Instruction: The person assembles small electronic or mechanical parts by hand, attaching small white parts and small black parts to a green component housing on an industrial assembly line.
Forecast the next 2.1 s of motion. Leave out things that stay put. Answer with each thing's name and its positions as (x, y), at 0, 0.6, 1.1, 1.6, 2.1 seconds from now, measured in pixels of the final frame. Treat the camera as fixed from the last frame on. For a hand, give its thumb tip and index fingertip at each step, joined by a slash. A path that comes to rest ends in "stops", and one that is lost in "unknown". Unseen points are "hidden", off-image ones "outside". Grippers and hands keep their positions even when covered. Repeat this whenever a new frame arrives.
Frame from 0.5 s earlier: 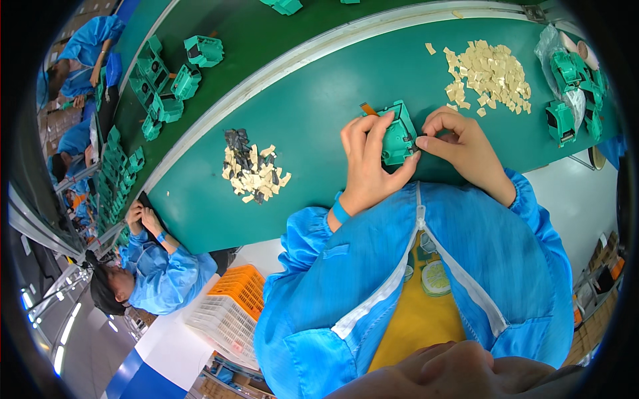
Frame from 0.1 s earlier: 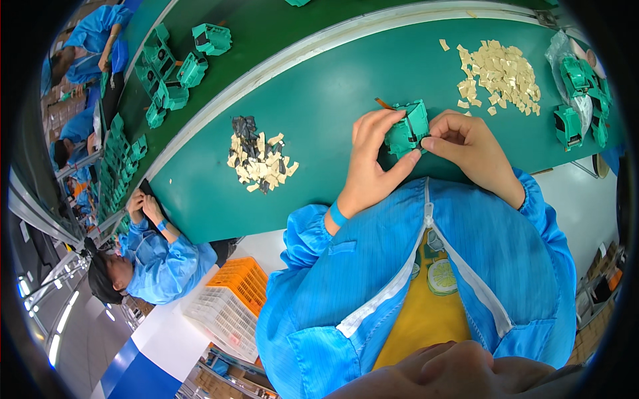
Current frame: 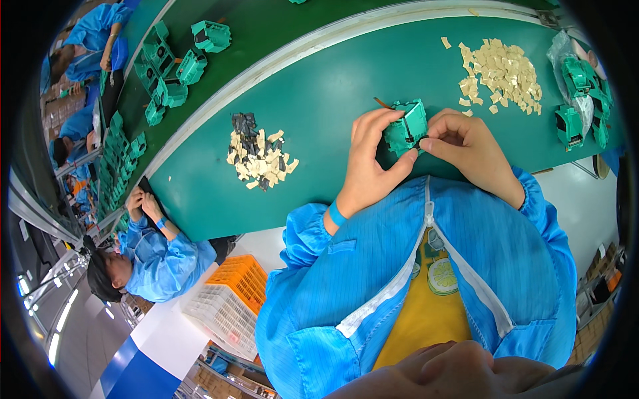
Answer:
green plastic housing with orange ribbon cable: (405, 129) (403, 129) (404, 129) (238, 23) (235, 28)
left hand: (410, 157)/(399, 114) (406, 154)/(395, 114) (412, 144)/(404, 101) (266, 25)/(235, 18) (405, 117)/(398, 94)
right hand: (424, 143)/(430, 144) (418, 143)/(426, 146) (428, 122)/(432, 109) (487, 94)/(482, 94) (557, 108)/(583, 108)

